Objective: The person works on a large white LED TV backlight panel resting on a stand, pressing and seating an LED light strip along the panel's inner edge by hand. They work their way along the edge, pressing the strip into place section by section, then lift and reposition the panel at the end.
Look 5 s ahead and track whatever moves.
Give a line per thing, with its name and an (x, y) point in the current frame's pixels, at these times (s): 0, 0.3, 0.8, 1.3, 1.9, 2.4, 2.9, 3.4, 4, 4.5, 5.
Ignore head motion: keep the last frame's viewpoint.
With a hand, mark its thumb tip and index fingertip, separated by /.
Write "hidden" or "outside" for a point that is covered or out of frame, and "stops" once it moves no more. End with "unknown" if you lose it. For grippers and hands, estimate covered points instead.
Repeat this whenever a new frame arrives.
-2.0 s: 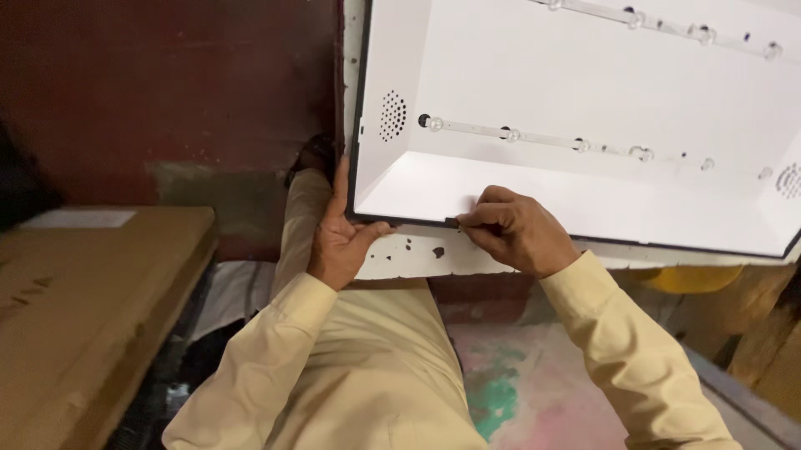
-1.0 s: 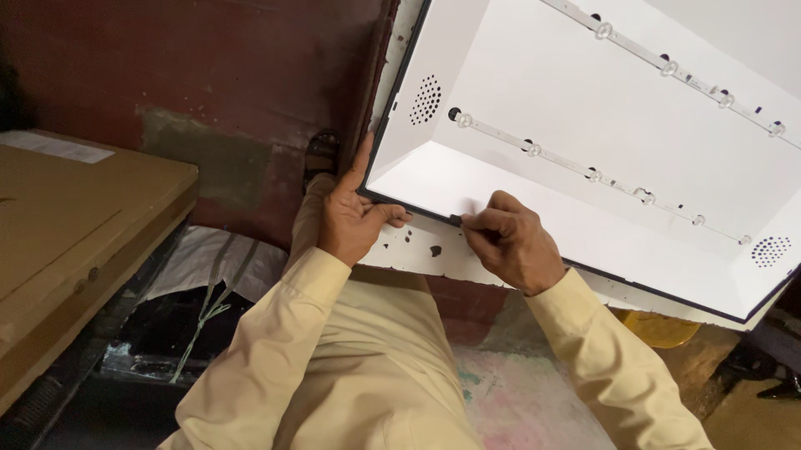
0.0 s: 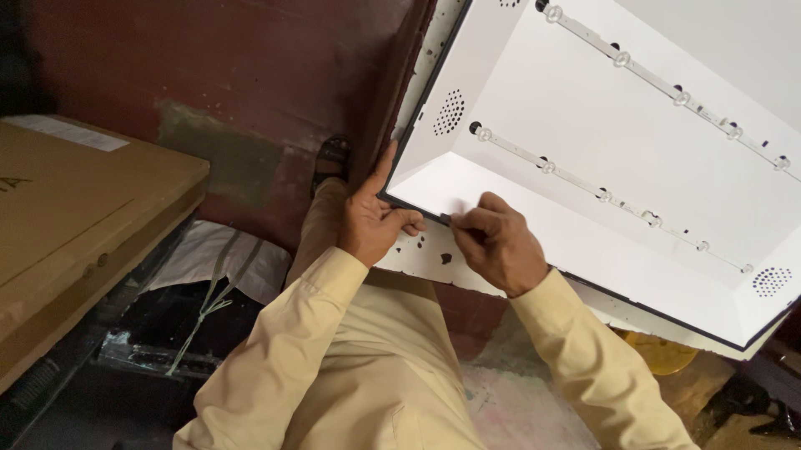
small flat metal blade: (446, 219) (467, 225) (433, 229) (405, 229) (366, 213) (356, 211) (359, 209) (396, 220) (524, 247) (465, 230) (533, 207)
left hand: (418, 212)/(398, 141) (430, 216)/(410, 148) (402, 225)/(386, 154) (388, 228)/(368, 154) (382, 227)/(364, 149) (379, 222)/(362, 149) (378, 221)/(370, 146) (397, 246)/(379, 169) (431, 209)/(418, 211) (354, 197)/(320, 183) (452, 176)/(429, 119)
right hand: (458, 226)/(460, 221) (475, 234)/(478, 233) (446, 238)/(446, 234) (418, 237)/(417, 234) (384, 232)/(381, 228) (375, 232)/(373, 219) (376, 226)/(371, 220) (406, 229)/(407, 224) (531, 258)/(534, 254) (474, 251)/(476, 231) (545, 221)/(543, 211)

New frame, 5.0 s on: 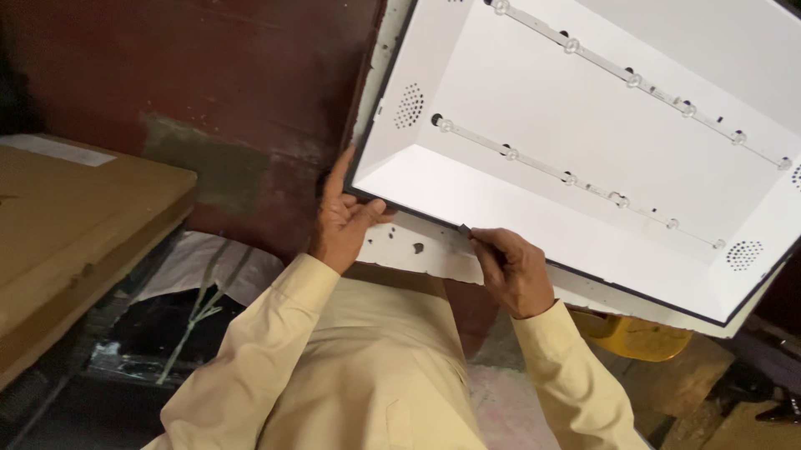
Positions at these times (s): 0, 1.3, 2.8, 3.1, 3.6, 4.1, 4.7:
small flat metal blade: (466, 230) (487, 224) (433, 203) (444, 206) (431, 200) (424, 197) (397, 189)
left hand: (379, 204)/(352, 148) (414, 199)/(362, 144) (402, 193)/(349, 139) (400, 193)/(349, 137) (396, 190)/(347, 134) (388, 190)/(343, 134) (382, 190)/(338, 132)
right hand: (479, 244)/(476, 234) (497, 232)/(496, 230) (441, 209)/(444, 210) (453, 213)/(455, 211) (442, 209)/(439, 204) (434, 207)/(432, 202) (408, 198)/(405, 193)

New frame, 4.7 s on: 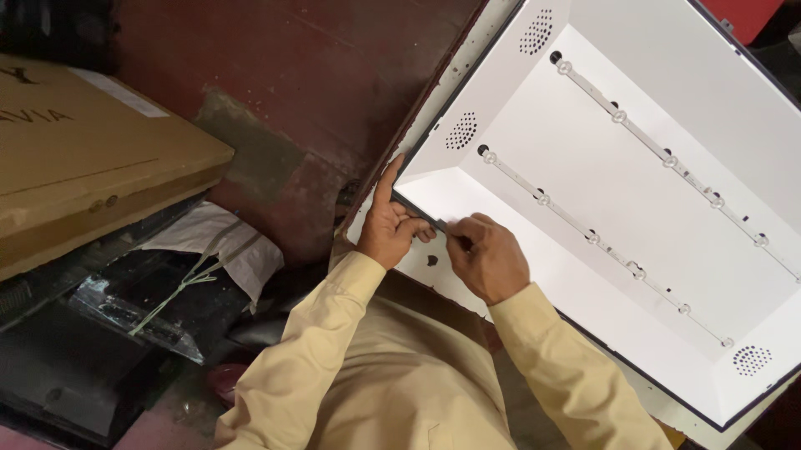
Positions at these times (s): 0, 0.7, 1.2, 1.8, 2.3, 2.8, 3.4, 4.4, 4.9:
small flat metal blade: (442, 225) (420, 210) (422, 213) (412, 205) (400, 198) (387, 190) (443, 223) (446, 224) (428, 213)
left hand: (424, 222)/(400, 155) (419, 214)/(398, 150) (419, 213)/(396, 150) (414, 211)/(395, 149) (412, 207)/(392, 147) (413, 203)/(391, 143) (428, 218)/(405, 159) (429, 214)/(407, 153) (425, 212)/(402, 152)
right hand: (451, 236)/(449, 231) (424, 222)/(425, 225) (424, 223)/(429, 222) (417, 216)/(417, 217) (406, 214)/(405, 208) (399, 203)/(395, 195) (454, 233)/(454, 234) (456, 233)/(454, 233) (439, 224)/(440, 224)

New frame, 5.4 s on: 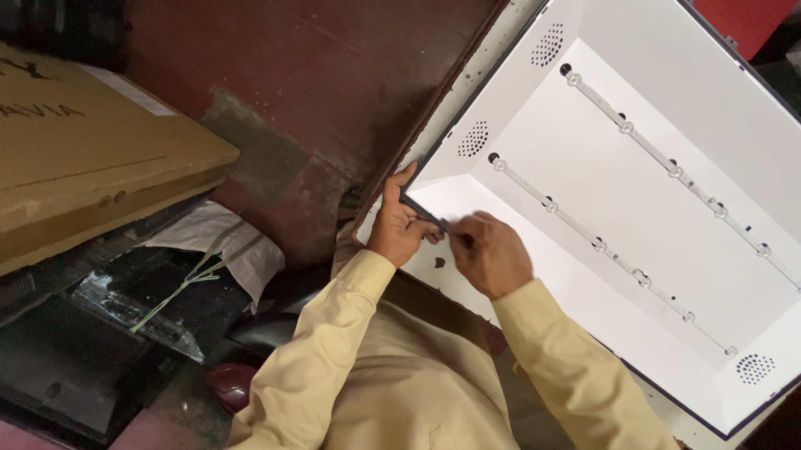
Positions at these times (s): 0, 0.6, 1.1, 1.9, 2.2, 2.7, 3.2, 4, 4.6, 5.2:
small flat metal blade: (444, 225) (435, 218) (486, 247) (491, 277) (464, 304) (495, 312) (518, 257) (506, 251) (491, 244) (496, 248)
left hand: (436, 219)/(415, 156) (435, 216)/(416, 154) (421, 221)/(411, 173) (424, 204)/(420, 202) (399, 237)/(379, 210) (497, 248)/(462, 235) (431, 213)/(441, 217) (446, 216)/(448, 216) stops
right hand: (454, 233)/(454, 233) (444, 231)/(443, 227) (491, 258)/(488, 256) (498, 293)/(500, 282) (463, 317)/(471, 306) (497, 322)/(502, 319) (528, 270)/(527, 258) (514, 262)/(510, 254) (500, 254)/(498, 246) (503, 256)/(503, 254)

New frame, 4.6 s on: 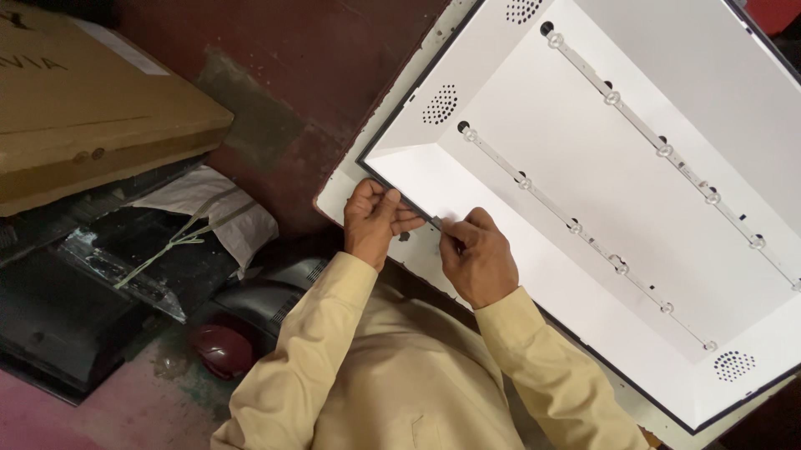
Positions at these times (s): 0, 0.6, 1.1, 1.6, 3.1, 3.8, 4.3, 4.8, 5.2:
small flat metal blade: (437, 222) (441, 227) (434, 222) (415, 208) (406, 201) (402, 198) (395, 193) (391, 191) (401, 199)
left hand: (395, 188)/(398, 189) (396, 187)/(399, 186) (393, 186)/(397, 183) (392, 186)/(395, 185) (391, 184)/(395, 181) (390, 182)/(393, 180) (387, 182)/(393, 180) (384, 181)/(391, 180) (366, 185)/(367, 179)
right hand: (445, 234)/(444, 226) (447, 237)/(448, 234) (438, 230)/(440, 226) (420, 217)/(421, 214) (414, 212)/(416, 205) (409, 205)/(410, 200) (405, 202)/(406, 197) (400, 201)/(399, 193) (408, 207)/(410, 202)

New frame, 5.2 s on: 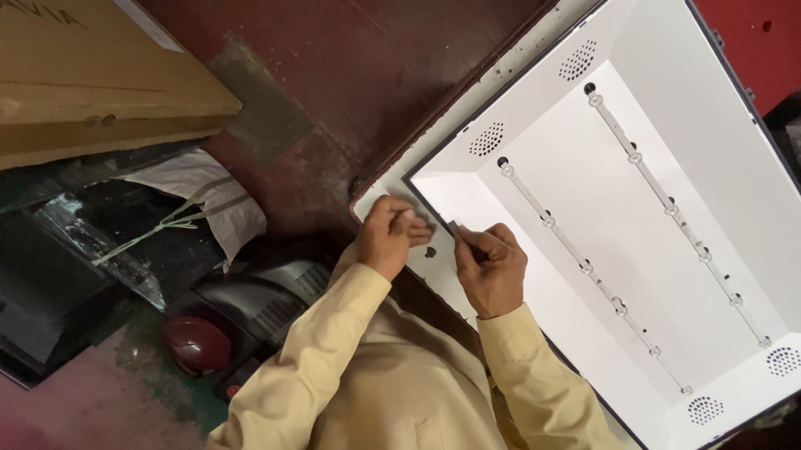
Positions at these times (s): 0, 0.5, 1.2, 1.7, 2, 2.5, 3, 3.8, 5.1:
small flat metal blade: (453, 228) (476, 242) (467, 269) (453, 229) (443, 220) (423, 199) (416, 194) (404, 183) (463, 257)
left hand: (412, 208)/(414, 202) (444, 218)/(437, 223) (302, 186)/(290, 193) (420, 204)/(420, 196) (422, 204)/(421, 200) (418, 205)/(421, 198) (418, 200)/(420, 196) (414, 200)/(415, 187) (363, 218)/(364, 234)
right hand: (459, 237)/(461, 232) (480, 252)/(482, 248) (474, 278)/(477, 271) (459, 238)/(461, 230) (448, 230)/(451, 225) (428, 211)/(428, 209) (423, 205)/(424, 198) (415, 198)/(414, 189) (469, 267)/(471, 259)

